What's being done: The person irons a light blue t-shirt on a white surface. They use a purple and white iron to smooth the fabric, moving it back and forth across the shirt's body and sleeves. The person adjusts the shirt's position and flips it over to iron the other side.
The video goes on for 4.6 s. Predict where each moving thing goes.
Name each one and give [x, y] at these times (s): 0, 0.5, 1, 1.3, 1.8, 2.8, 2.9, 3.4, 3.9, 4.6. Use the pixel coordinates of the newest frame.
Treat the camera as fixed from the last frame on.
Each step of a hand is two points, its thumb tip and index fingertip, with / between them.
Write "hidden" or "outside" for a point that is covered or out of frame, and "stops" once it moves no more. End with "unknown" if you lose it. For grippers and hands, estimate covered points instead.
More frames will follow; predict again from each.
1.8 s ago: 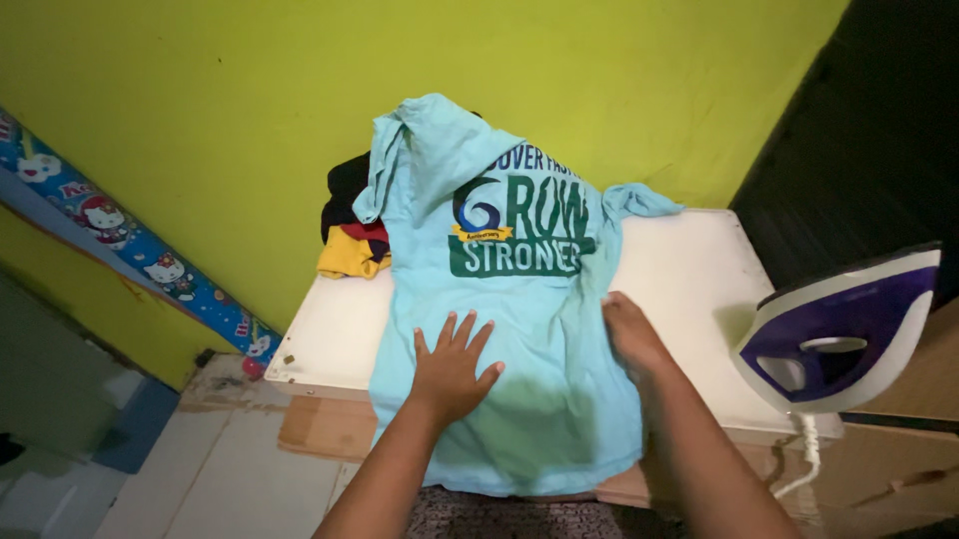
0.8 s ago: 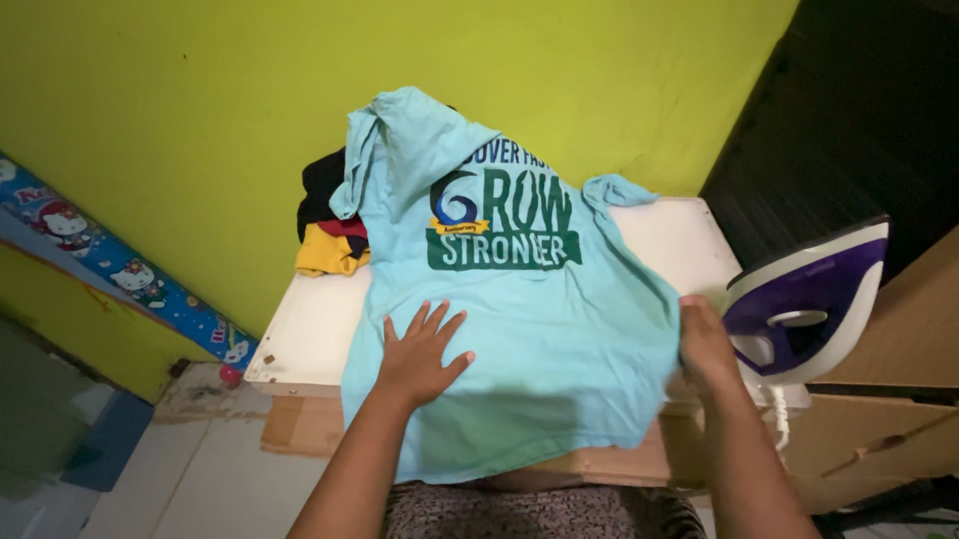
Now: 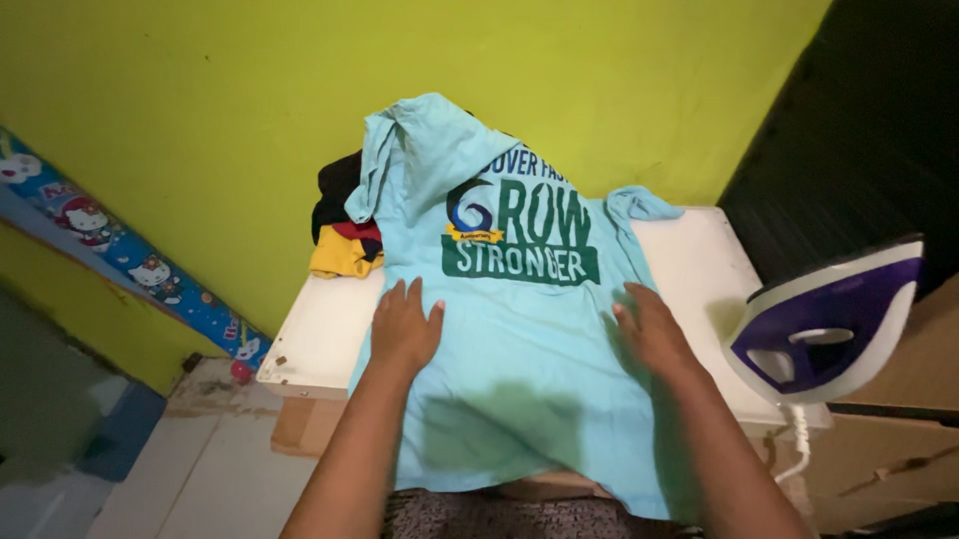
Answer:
light blue printed t-shirt: [512, 302] [518, 279] [522, 274] [519, 277] [518, 287] [509, 291] stops
purple and white iron: [824, 329] [824, 329] [824, 329] [824, 329] [824, 329] [834, 336] [863, 338] [609, 352] [560, 347] [563, 353]
left hand: [442, 306]/[418, 280] [452, 292]/[432, 253] [454, 283]/[435, 248] [499, 306]/[476, 270] [510, 360]/[482, 311] [505, 359]/[478, 313] [500, 355]/[478, 314] [467, 349]/[452, 300] stops
right hand: [616, 308]/[629, 284] [620, 282]/[650, 257] [620, 280]/[649, 252] [588, 313]/[626, 269] [627, 355]/[664, 317] [846, 364]/[852, 367] [876, 384]/[884, 378] [586, 334]/[623, 331] [520, 334]/[562, 319] [508, 345]/[559, 325]

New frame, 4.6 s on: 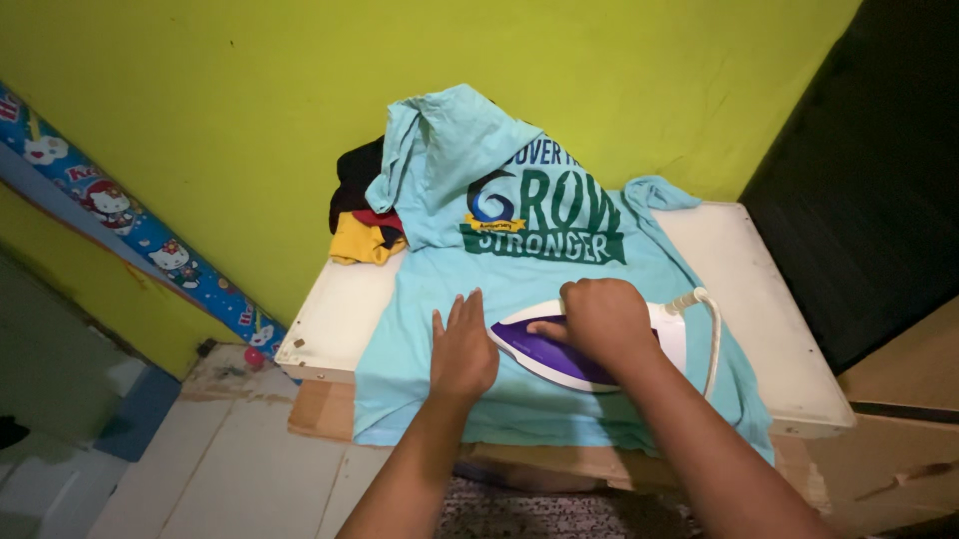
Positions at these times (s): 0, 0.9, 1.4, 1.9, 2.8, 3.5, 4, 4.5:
purple and white iron: [584, 344] [586, 346] [586, 350] [584, 336] [587, 342] [574, 292] [599, 327] [613, 350]
left hand: [483, 341]/[475, 293] [483, 340]/[476, 293] [481, 340]/[477, 294] [481, 340]/[478, 294] [501, 340]/[484, 298] [525, 347]/[495, 295] [515, 341]/[497, 297] [504, 341]/[497, 300]
right hand: [531, 334]/[582, 317] [530, 335]/[580, 318] [532, 336]/[583, 323] [529, 316]/[581, 307] [533, 325]/[585, 314] [530, 261]/[564, 261] [550, 304]/[594, 299] [560, 336]/[612, 322]

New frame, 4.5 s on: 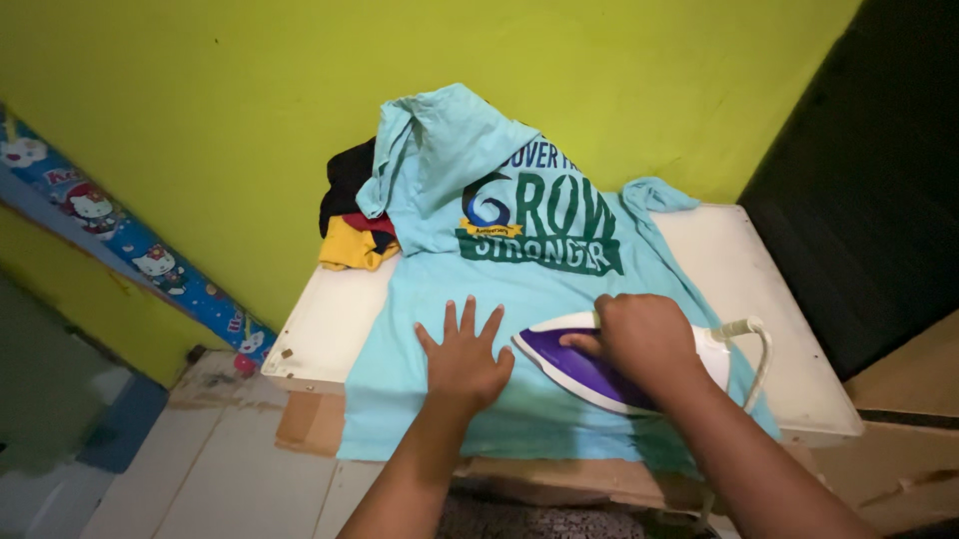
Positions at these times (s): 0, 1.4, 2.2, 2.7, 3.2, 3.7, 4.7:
purple and white iron: [619, 359] [610, 346] [652, 366] [656, 324] [682, 357] [689, 325] [690, 306]
right hand: [564, 346]/[617, 330] [563, 336]/[611, 314] [605, 353]/[652, 335] [610, 298]/[658, 298] [636, 354]/[677, 327] [642, 304]/[690, 298] [642, 285]/[692, 281]

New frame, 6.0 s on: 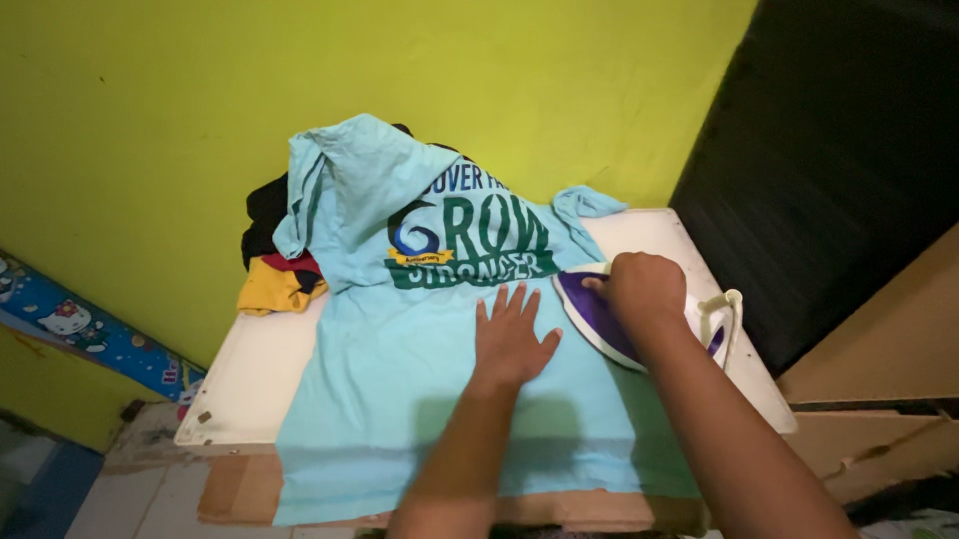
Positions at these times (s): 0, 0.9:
right hand: [586, 288]/[626, 292] [606, 280]/[634, 281]

